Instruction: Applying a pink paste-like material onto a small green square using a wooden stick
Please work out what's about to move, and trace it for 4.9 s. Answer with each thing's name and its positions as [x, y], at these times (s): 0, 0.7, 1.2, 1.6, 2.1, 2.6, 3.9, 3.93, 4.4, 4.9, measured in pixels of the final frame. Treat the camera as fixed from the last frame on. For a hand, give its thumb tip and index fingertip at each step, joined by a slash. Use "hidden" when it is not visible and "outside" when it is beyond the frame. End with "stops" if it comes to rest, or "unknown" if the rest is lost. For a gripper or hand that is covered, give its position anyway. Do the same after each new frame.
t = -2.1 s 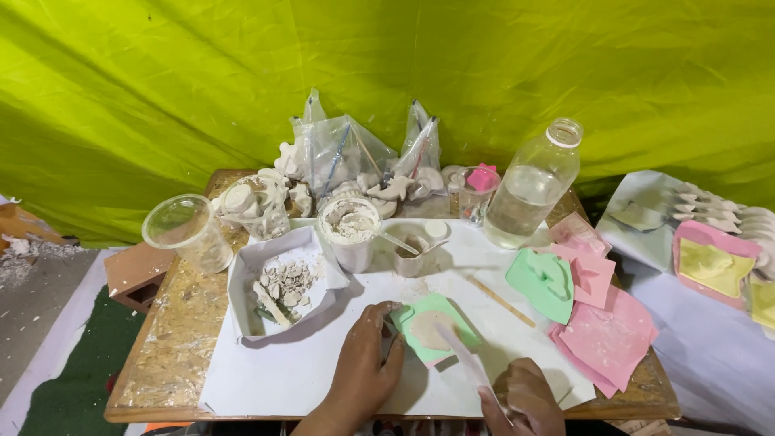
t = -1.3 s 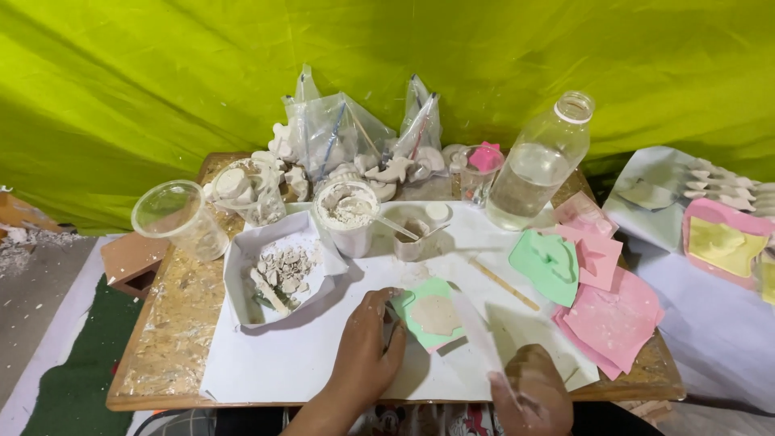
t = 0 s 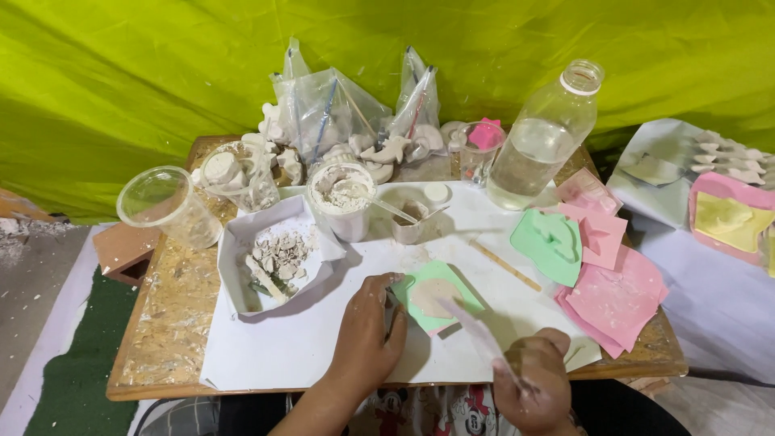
white paper strip: [482, 335] [509, 309] [485, 327] [507, 308] [470, 344] [492, 329] [505, 319] [499, 332] [508, 315] [496, 335]
left hand: [402, 316]/[400, 278] [401, 317]/[400, 278] [403, 316]/[402, 278] [401, 317]/[402, 275] [404, 317]/[401, 275] [401, 317]/[399, 278] [413, 329]/[400, 279] stops
right hand: [496, 357]/[498, 379] [518, 346]/[545, 345] [507, 350]/[519, 378] [523, 340]/[552, 339] [483, 369]/[501, 387] [508, 358]/[518, 381] [511, 353]/[519, 369] [499, 360]/[512, 377] [520, 343]/[534, 360] [512, 363]/[501, 373]

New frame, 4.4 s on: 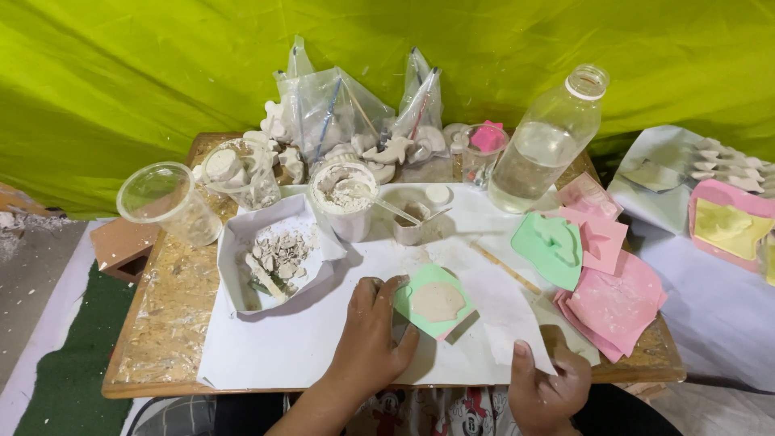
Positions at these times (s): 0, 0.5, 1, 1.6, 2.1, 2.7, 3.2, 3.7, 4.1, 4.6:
white paper strip: [509, 317] [496, 338] [455, 360] [464, 354] [450, 359] [455, 359] [451, 362] [464, 357] [507, 343] [487, 350]
right hand: [521, 346]/[535, 363] [512, 366]/[501, 376] [475, 377]/[504, 391] [499, 378]/[501, 405] [474, 397]/[498, 407] [491, 380]/[492, 393] [474, 389]/[494, 406] [474, 390]/[503, 409] [521, 369]/[519, 375] [505, 377]/[505, 377]

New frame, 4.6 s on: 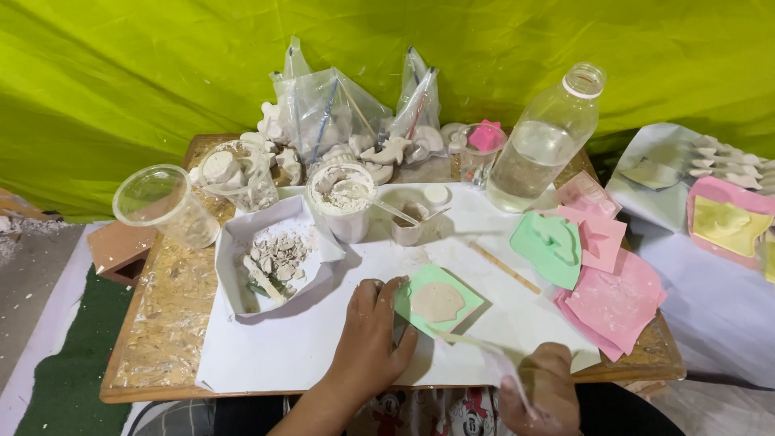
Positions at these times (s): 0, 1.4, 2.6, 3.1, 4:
white paper strip: [487, 350] [470, 348] [497, 340] [510, 339] [467, 347]
right hand: [504, 377]/[505, 377] [489, 374]/[495, 391] [507, 368]/[513, 395] [528, 368]/[529, 387] [477, 390]/[501, 417]

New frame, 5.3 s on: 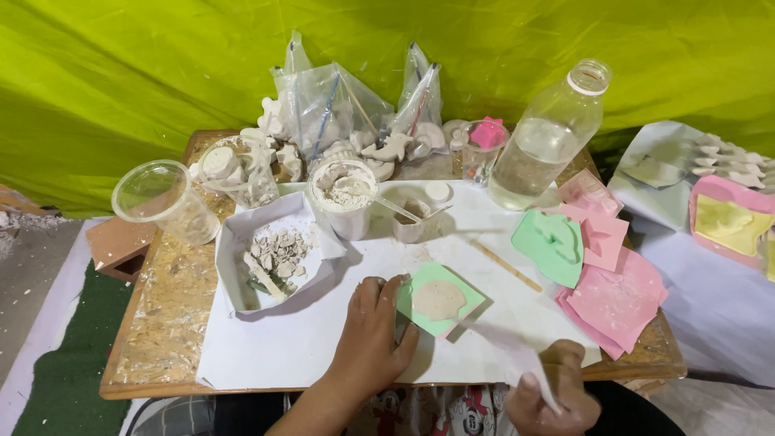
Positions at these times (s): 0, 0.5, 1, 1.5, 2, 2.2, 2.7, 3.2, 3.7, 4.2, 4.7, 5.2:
white paper strip: [511, 350] [465, 358] [466, 366] [500, 343] [506, 335] [450, 359] [495, 334] [498, 343] [478, 347] [512, 349] [497, 354] [494, 338]
right hand: [530, 369]/[521, 390] [508, 367]/[509, 389] [476, 398]/[495, 409] [501, 376]/[513, 378] [517, 363]/[519, 376] [485, 376]/[488, 395] [506, 365]/[514, 378] [519, 370]/[511, 377] [502, 371]/[491, 358] [517, 362]/[518, 376] [505, 371]/[507, 380] [509, 369]/[513, 388]

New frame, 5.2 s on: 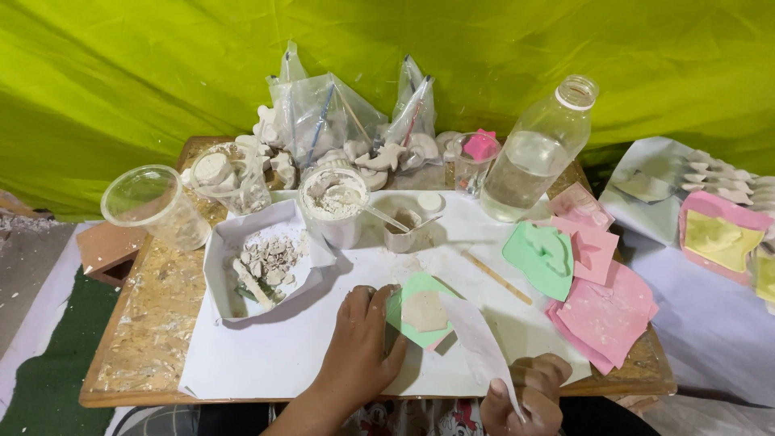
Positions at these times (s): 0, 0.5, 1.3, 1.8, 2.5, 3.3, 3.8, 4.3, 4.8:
white paper strip: [482, 343] [465, 363] [459, 345] [466, 357] [460, 346] [461, 362] [454, 356] [455, 357] [461, 366]
right hand: [495, 374]/[498, 393] [473, 376]/[485, 394] [485, 363]/[473, 375] [475, 377]/[472, 382] [469, 371]/[473, 379] [463, 371]/[477, 388] [456, 374]/[469, 384] [459, 376]/[472, 384] [455, 375]/[477, 391]

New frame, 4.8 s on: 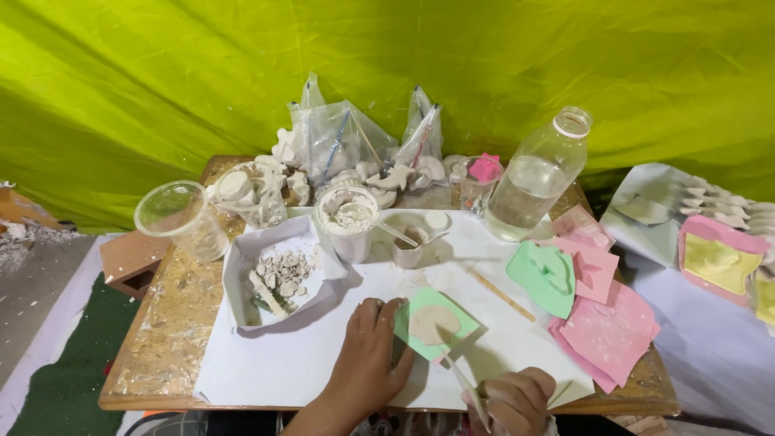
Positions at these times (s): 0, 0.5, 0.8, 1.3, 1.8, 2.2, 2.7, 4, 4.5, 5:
white paper strip: [463, 379] [498, 344] [495, 344] [464, 362] [497, 346] [473, 357] [489, 345] [467, 379] [472, 368] [488, 359]
right hand: [457, 388]/[479, 404] [512, 375]/[516, 392] [506, 377]/[513, 388] [475, 386]/[490, 398] [513, 377]/[511, 371] [487, 384]/[492, 401] [505, 378]/[511, 389] [472, 403]/[485, 414] [483, 396]/[492, 417] [497, 386]/[498, 414]

